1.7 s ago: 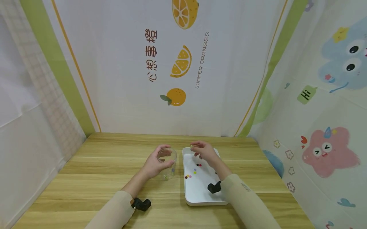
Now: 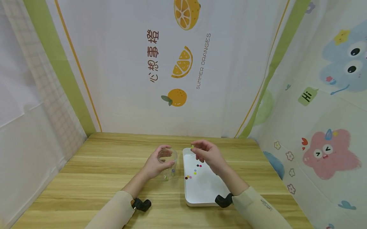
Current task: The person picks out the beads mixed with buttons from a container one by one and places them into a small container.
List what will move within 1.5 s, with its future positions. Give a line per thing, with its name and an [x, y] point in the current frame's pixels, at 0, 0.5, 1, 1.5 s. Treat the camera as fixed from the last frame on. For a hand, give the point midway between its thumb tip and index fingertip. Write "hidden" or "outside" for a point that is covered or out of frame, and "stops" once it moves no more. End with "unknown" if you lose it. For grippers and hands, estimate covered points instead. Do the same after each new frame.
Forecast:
small yellow bead: [193, 147] [182, 144] [172, 146] [170, 149]
right hand: [188, 148] [178, 145] [169, 147] [167, 150]

